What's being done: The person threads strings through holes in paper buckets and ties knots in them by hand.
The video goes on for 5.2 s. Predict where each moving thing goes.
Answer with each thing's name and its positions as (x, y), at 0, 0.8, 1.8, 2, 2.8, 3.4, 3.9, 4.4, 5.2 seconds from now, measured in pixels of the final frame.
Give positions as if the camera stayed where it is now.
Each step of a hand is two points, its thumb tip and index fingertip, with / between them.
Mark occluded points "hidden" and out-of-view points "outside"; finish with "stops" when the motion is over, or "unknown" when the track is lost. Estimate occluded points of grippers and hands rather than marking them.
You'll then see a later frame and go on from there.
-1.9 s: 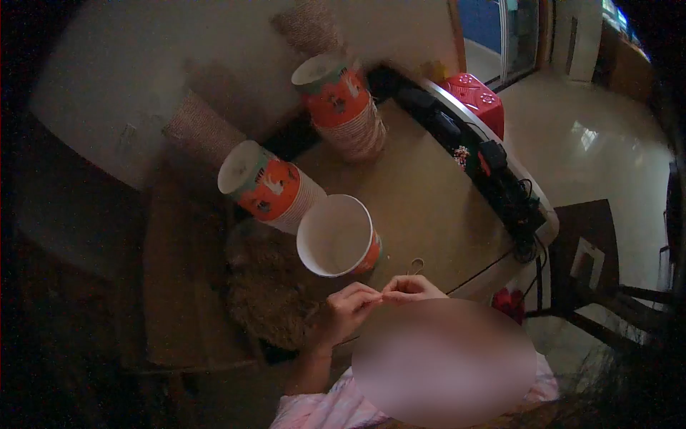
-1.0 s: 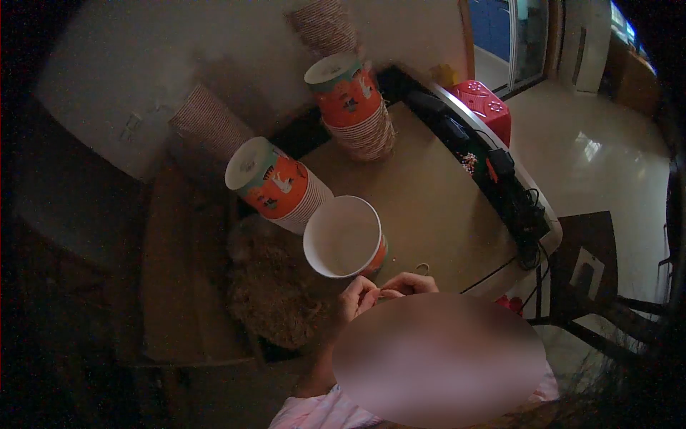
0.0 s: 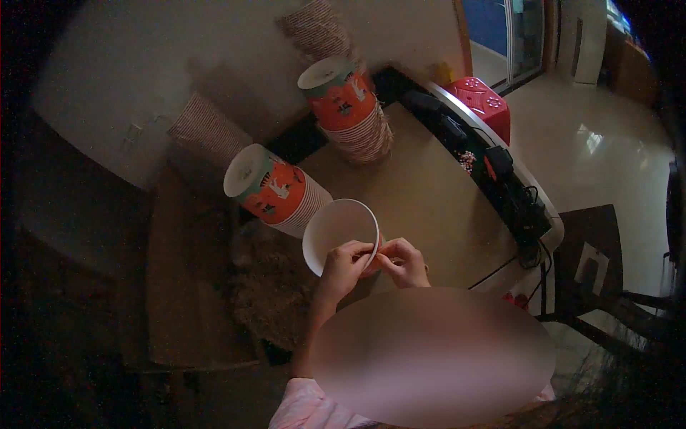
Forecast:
orange and white paper bucket: (343, 236) (338, 232) (338, 231) (338, 230) (333, 257) (326, 265) (326, 266) (324, 267) (318, 271)
piece of twine: (378, 252) (368, 243) (361, 281) (355, 278) (361, 299) (363, 319) (362, 321) (362, 321) (351, 322)
left hand: (371, 255)/(373, 246) (360, 247)/(359, 246) (371, 231)/(372, 247) (372, 234)/(372, 248) (365, 245)/(370, 243) (364, 276)/(362, 272) (357, 272)/(355, 270) (357, 271)/(355, 267) (338, 272)/(337, 272)
right hand: (378, 256)/(382, 254) (375, 248)/(371, 233) (373, 241)/(372, 235) (368, 250)/(362, 245) (373, 244)/(373, 240) (373, 264)/(372, 265) (371, 264)/(371, 265) (371, 261)/(368, 264) (356, 273)/(352, 264)

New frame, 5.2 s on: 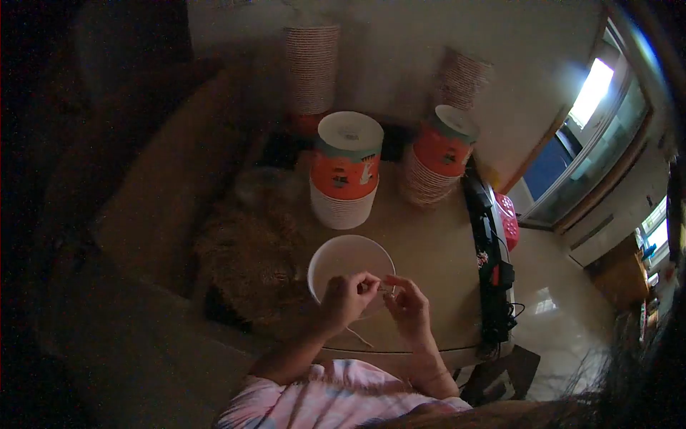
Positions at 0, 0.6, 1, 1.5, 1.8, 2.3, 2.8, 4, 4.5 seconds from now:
orange and white paper bucket: (350, 270) (357, 273) (357, 273) (357, 273) (360, 273) (378, 268) (396, 253) (380, 246) (387, 253)
piece of twine: (357, 335) (351, 336) (351, 335) (350, 338) (388, 289) (382, 260) (413, 244) (385, 274) (395, 285)
left hand: (378, 285)/(375, 283) (375, 284)/(372, 282) (376, 285)/(376, 279) (380, 283)/(376, 281) (378, 293)/(377, 297) (353, 264)/(361, 266) (377, 278)/(397, 252) (380, 278)/(391, 263) (389, 268)/(389, 262)
right hand: (387, 293)/(389, 284) (384, 292)/(384, 288) (392, 292)/(394, 292) (389, 295)/(390, 293) (400, 287)/(403, 285) (420, 254)/(420, 253) (385, 294)/(375, 287) (398, 304)/(397, 300) (397, 310)/(392, 307)

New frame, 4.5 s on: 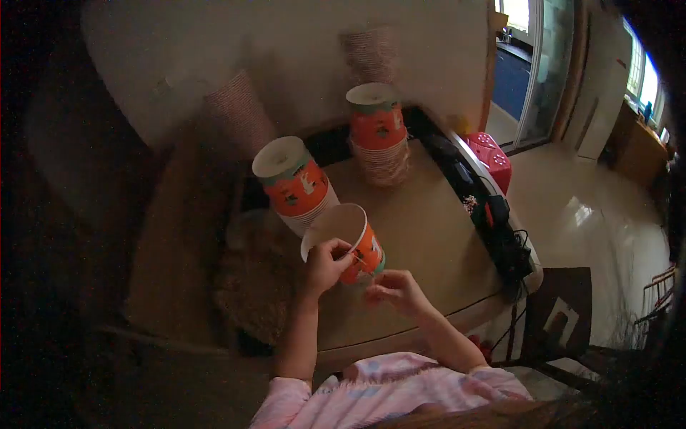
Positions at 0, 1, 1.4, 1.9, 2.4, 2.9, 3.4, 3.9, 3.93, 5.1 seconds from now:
piece of twine: (362, 267) (372, 268) (367, 291) (370, 276) (368, 275) (375, 275) (367, 277) (366, 276) (366, 277) (369, 244)
left hand: (351, 254)/(350, 249) (371, 267)/(370, 261) (355, 273)/(353, 266) (370, 280)/(369, 279) (364, 272)/(361, 277) (370, 274)/(366, 277) (369, 263)/(372, 256) (370, 262)/(372, 256) (370, 262)/(372, 256) (374, 257)/(366, 248)
right hand: (372, 289)/(368, 288) (383, 270)/(381, 262) (385, 275)/(387, 265) (378, 281)/(375, 273) (373, 284)/(374, 278) (377, 280)/(379, 277) (380, 265)/(382, 261) (377, 265)/(379, 262) (377, 264)/(379, 261) (370, 246)/(370, 245)

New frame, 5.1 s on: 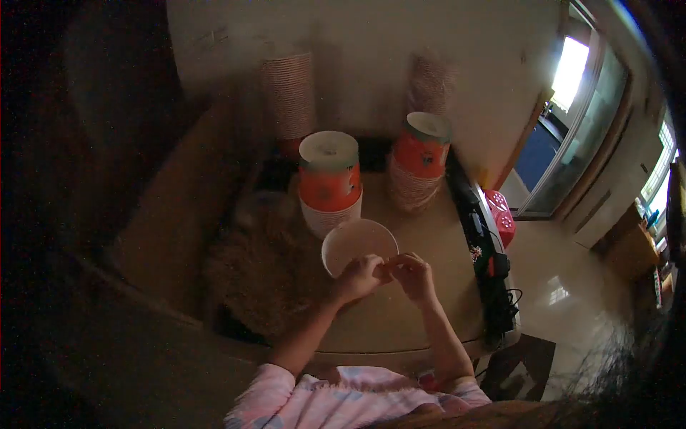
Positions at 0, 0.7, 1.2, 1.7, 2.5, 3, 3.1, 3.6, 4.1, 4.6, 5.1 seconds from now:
orange and white paper bucket: (360, 250) (362, 250) (362, 251) (358, 258) (356, 257) (361, 260) (362, 261) (359, 272) (356, 268) (359, 269) (370, 265)
left hand: (391, 278)/(383, 266) (378, 278)/(378, 272) (387, 269)/(383, 268) (381, 263)/(384, 270) (380, 272)/(381, 267) (374, 268)/(374, 269) (374, 268)/(374, 268) (376, 267)/(375, 269) (383, 271)/(384, 279) (396, 263)/(397, 265) (341, 233)/(336, 232)
right hand: (390, 266)/(391, 265) (394, 266)/(391, 264) (398, 265)/(394, 264) (389, 276)/(390, 268) (388, 277)/(388, 276) (385, 277)/(387, 275) (387, 277)/(388, 275) (388, 274)/(387, 274) (397, 278)/(398, 276) (401, 273)/(403, 263) (389, 248)/(384, 246)

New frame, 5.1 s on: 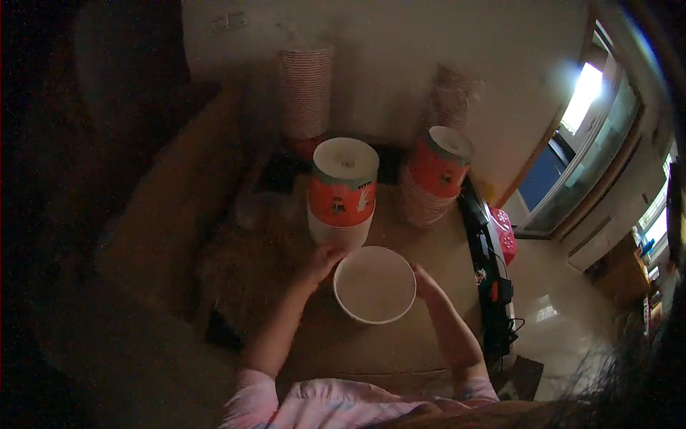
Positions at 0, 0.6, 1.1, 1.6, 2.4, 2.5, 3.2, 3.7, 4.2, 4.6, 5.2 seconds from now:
orange and white paper bucket: (375, 284) (379, 308) (492, 102) (434, 157) stops
left hand: (350, 252)/(344, 249) (362, 274)/(359, 271) (349, 297)/(347, 283) (347, 322)/(346, 314) (353, 328)/(352, 324) (349, 331)/(348, 327) stops
right hand: (397, 267)/(390, 264) (392, 268)/(387, 260) (529, 122)/(540, 105) (460, 185)/(462, 146) (387, 374)/(378, 360) (385, 375)/(377, 359) (410, 338)/(403, 318) (397, 343)/(393, 324) (428, 317)/(418, 296) (443, 306)/(445, 287) (404, 298)/(413, 278)

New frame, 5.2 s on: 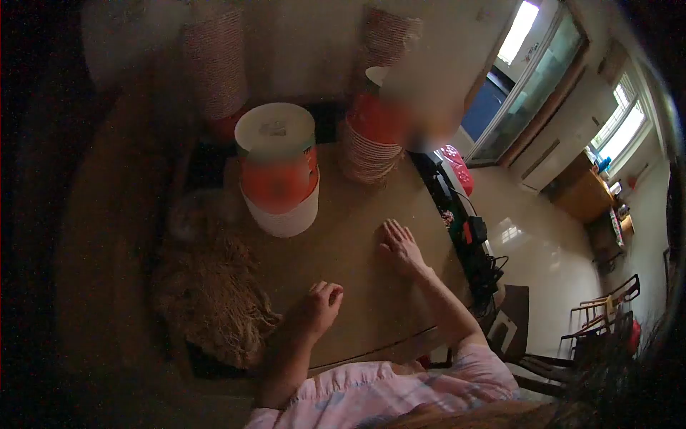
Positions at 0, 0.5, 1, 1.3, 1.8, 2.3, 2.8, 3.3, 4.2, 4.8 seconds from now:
left hand: (340, 295)/(338, 292) (341, 295)/(339, 292) (341, 297)/(339, 292) (342, 294)/(340, 291) (342, 297)/(339, 292) (340, 295)/(337, 291) (340, 295)/(338, 293) (343, 296)/(340, 291) (337, 290)/(334, 284) (241, 194)/(238, 193)
right hand: (382, 245)/(385, 224) (422, 222)/(433, 208) (423, 222)/(434, 208) (404, 292)/(398, 285) (391, 312)/(390, 301) (394, 318)/(390, 310) (354, 223)/(347, 213) (375, 224)/(373, 203) (420, 230)/(421, 211) (320, 166)/(316, 161)

